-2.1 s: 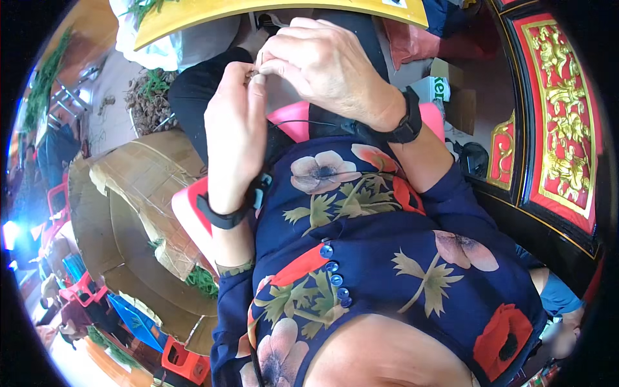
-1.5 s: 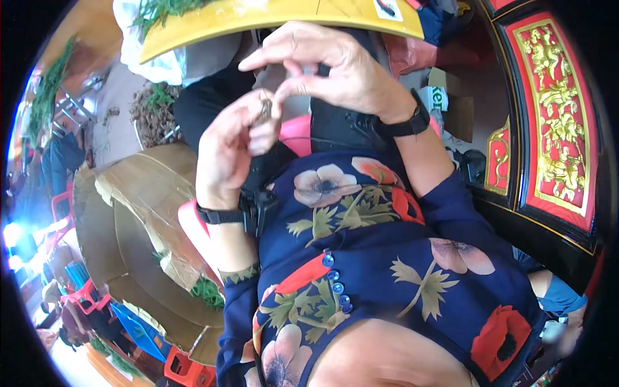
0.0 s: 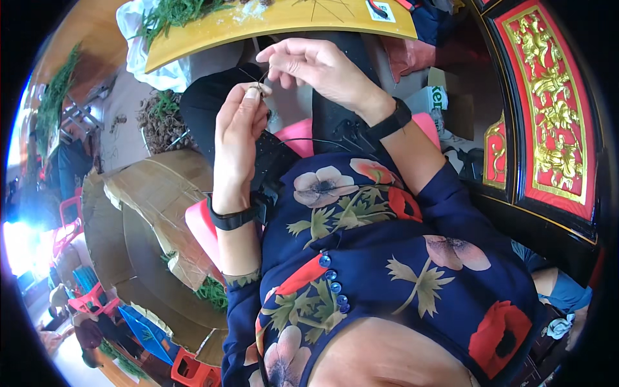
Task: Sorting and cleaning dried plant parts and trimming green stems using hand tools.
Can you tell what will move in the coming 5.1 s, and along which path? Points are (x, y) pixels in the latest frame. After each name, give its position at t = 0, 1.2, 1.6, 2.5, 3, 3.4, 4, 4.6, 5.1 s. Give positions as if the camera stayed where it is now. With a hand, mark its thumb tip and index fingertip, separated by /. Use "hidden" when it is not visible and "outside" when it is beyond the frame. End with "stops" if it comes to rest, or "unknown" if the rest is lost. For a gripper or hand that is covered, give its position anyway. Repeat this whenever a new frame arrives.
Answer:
small pine cone with wire stem: (259, 94) (294, 57) (293, 71) (288, 81) (263, 90) (253, 92) (299, 55) (265, 84) (271, 80)
green fir sprig: hidden hidden hidden outside (239, 45) (228, 80) (232, 74) (244, 70) (245, 77)
left hand: (254, 89)/(269, 92) outside (206, 1)/outside outside (212, 43)/(205, 37) (208, 87)/(196, 77) (226, 85)/(228, 75) (203, 91)/(207, 82) (223, 86)/(224, 80)
right hand: (270, 68)/(264, 72) (307, 45)/(301, 52) (305, 55)/(300, 63) (299, 67)/(294, 73) (273, 64)/(264, 64) (262, 72)/(252, 77) (314, 38)/(293, 45) (277, 79)/(276, 71) (261, 115)/(264, 109)

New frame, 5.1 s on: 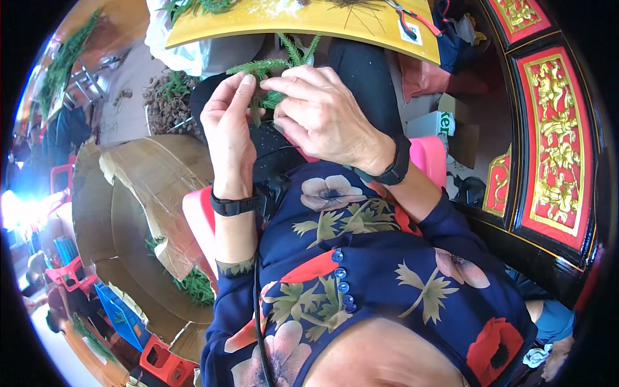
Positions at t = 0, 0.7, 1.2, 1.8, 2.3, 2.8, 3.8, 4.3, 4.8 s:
small pine cone with wire stem: (303, 83) (312, 80) (302, 90) (294, 91) (289, 92) (295, 85) (298, 101) (304, 123) (310, 130)
green fir sprig: (276, 74) (268, 104) (273, 83) (304, 74) (281, 90) (292, 71) (286, 94) (319, 130) (319, 139)
left hand: (250, 78)/(251, 73) (236, 78)/(242, 81) (257, 78)/(260, 75) (284, 84)/(292, 80) (259, 81)/(268, 74) (279, 82)/(279, 73) (283, 86)/(284, 82) (299, 94)/(308, 93) (311, 110)/(316, 109)
right hand: (285, 116)/(289, 111) (327, 62)/(310, 60) (315, 72)/(316, 69) (314, 83)/(320, 81) (292, 101)/(294, 83) (297, 89)/(296, 63) (303, 79)/(297, 75) (315, 87)/(307, 82) (321, 97)/(322, 93)

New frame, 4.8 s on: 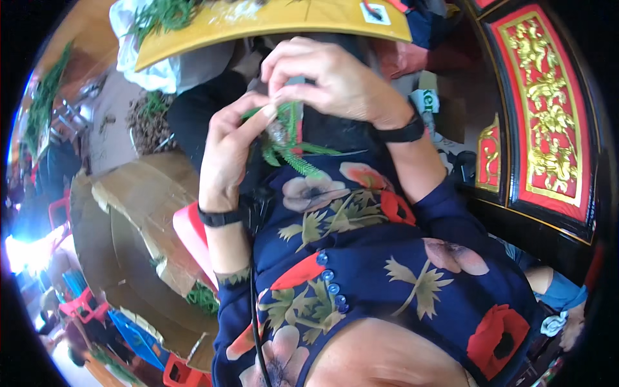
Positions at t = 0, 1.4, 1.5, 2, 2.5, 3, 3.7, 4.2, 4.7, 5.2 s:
small pine cone with wire stem: (278, 131) (255, 121) (248, 127) (250, 126) (235, 140) (223, 144) (220, 130) (206, 140) (207, 131) (213, 131)
green fir sprig: (288, 138) (272, 116) (265, 120) (274, 121) (259, 141) (249, 146) (233, 119) (236, 139) (232, 126) (236, 120)
red-handled needle-nose pliers: (374, 8) (391, 6) (385, 4) (326, 14) (269, 75) (258, 76) (251, 76) (238, 79) (240, 72) (230, 68)
left hand: (276, 111)/(282, 108) (241, 94)/(246, 91) (235, 95)/(240, 91) (241, 94)/(249, 93) (220, 107)/(237, 99) (204, 117)/(227, 109) (201, 101)/(209, 95) (200, 108)/(216, 104) (190, 103)/(202, 91) (194, 104)/(203, 91)
right hand: (283, 96)/(283, 91) (386, 14)/(401, 11) (386, 13)/(399, 10) (337, 26)/(329, 6) (293, 79)/(265, 66) (284, 76)/(255, 64) (275, 83)/(267, 66) (262, 82)/(247, 65) (256, 75)/(241, 59) (261, 72)/(245, 59)

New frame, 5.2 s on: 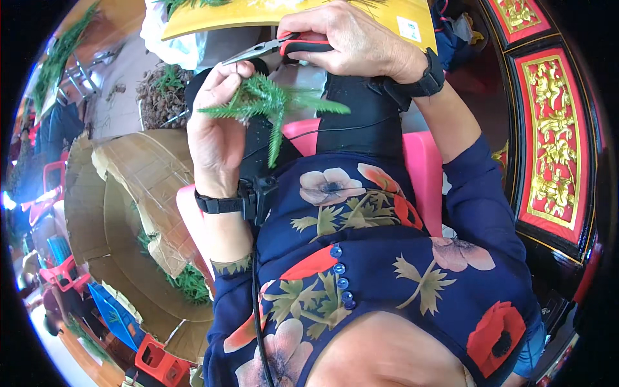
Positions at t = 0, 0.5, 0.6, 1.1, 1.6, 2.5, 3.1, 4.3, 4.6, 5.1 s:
small pine cone with wire stem: (242, 108) hidden hidden hidden (233, 100) hidden hidden hidden hidden hidden
green fir sprig: (268, 102) (246, 96) (245, 96) (244, 95) (254, 105) (242, 88) (239, 92) (229, 97) (235, 92) (249, 88)
red-handled needle-nose pliers: (282, 45) (273, 61) (272, 64) (265, 64) (252, 62) (264, 60) (258, 64) (250, 63) (251, 59) (261, 55)
left hand: (228, 77)/(239, 65) (231, 77)/(226, 64) (230, 76)/(225, 64) (227, 76)/(223, 66) (224, 81)/(231, 73) (225, 75)/(221, 68) (222, 78)/(220, 75) (208, 81)/(205, 74) (215, 77)/(211, 69) (228, 88)/(226, 72)
right hand: (302, 59)/(289, 43) (279, 78)/(284, 65) (282, 81)/(286, 68) (279, 82)/(293, 72) (281, 54)/(280, 37) (299, 76)/(285, 68) (298, 73)/(290, 62) (278, 73)/(270, 56) (276, 67)/(274, 54) (297, 69)/(294, 60)

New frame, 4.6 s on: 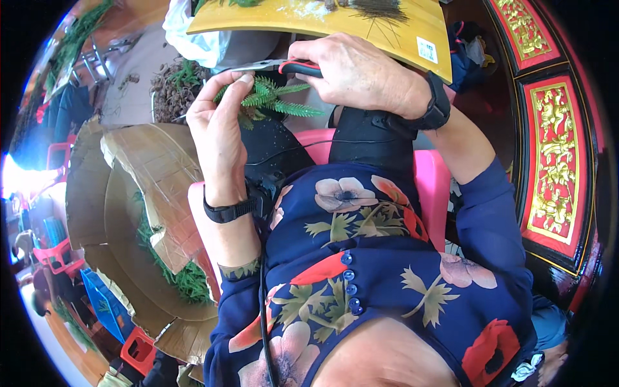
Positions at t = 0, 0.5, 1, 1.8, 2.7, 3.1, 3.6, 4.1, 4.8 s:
green fir sprig: (263, 97) (277, 94) outside hidden hidden hidden hidden hidden hidden
red-handled needle-nose pliers: (283, 67) (304, 57) outside (436, 35) (437, 45) stops
small brown pine cone: hidden (337, 2) (337, 2) (337, 2) (322, 2) (325, 17) (293, 70) stops
thin dark wire: hidden hidden hidden hidden hidden hidden (313, 79) (304, 90) (304, 82)
left hand: (245, 80)/(241, 71) (258, 92)/(256, 76) (265, 80)/(222, 57) (288, 78)/(266, 53) (326, 7)/outside (313, 15)/(314, 11) (269, 77)/(278, 57) (267, 84)/(271, 55) (267, 82)/(277, 58)
right hand: (303, 77)/(303, 64) (325, 82)/(322, 73) outside (422, 39)/(443, 43) (385, 42)/(386, 45) (396, 43)/(395, 39) (328, 85)/(331, 80) (319, 97)/(325, 92) (323, 96)/(330, 90)

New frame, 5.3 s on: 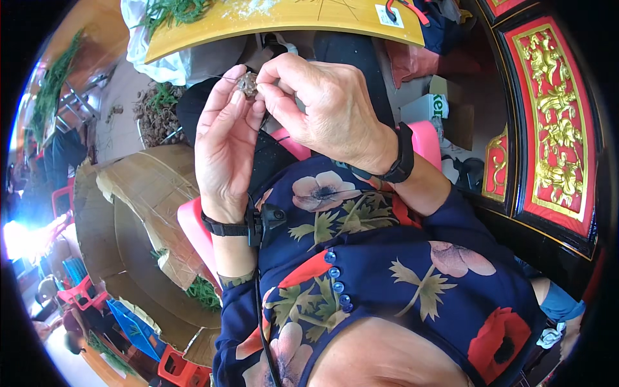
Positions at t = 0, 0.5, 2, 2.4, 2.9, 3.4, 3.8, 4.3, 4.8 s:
small brown pine cone: (248, 85) (226, 90) (255, 90) (259, 94) (255, 109) (268, 106) (261, 102) (241, 110) (241, 110)
thin dark wire: (234, 80) (239, 96) (227, 86) (231, 87) (233, 82) (249, 73) (262, 66) (256, 81) (250, 91)
left hand: (230, 92)/(238, 68) (201, 95)/(212, 77) (229, 93)/(246, 70) (228, 88)/(250, 72) (233, 96)/(250, 91) (247, 91)/(249, 79) (256, 89)/(271, 98) (243, 93)/(256, 98) (242, 97)/(258, 101)
right hand: (271, 89)/(275, 82) (260, 100)/(264, 94) (278, 72)/(282, 66) (281, 70)/(283, 65) (280, 77)/(279, 70) (265, 84)/(261, 84) (270, 79)/(268, 80) (264, 81)/(256, 78) (262, 85)/(255, 84)

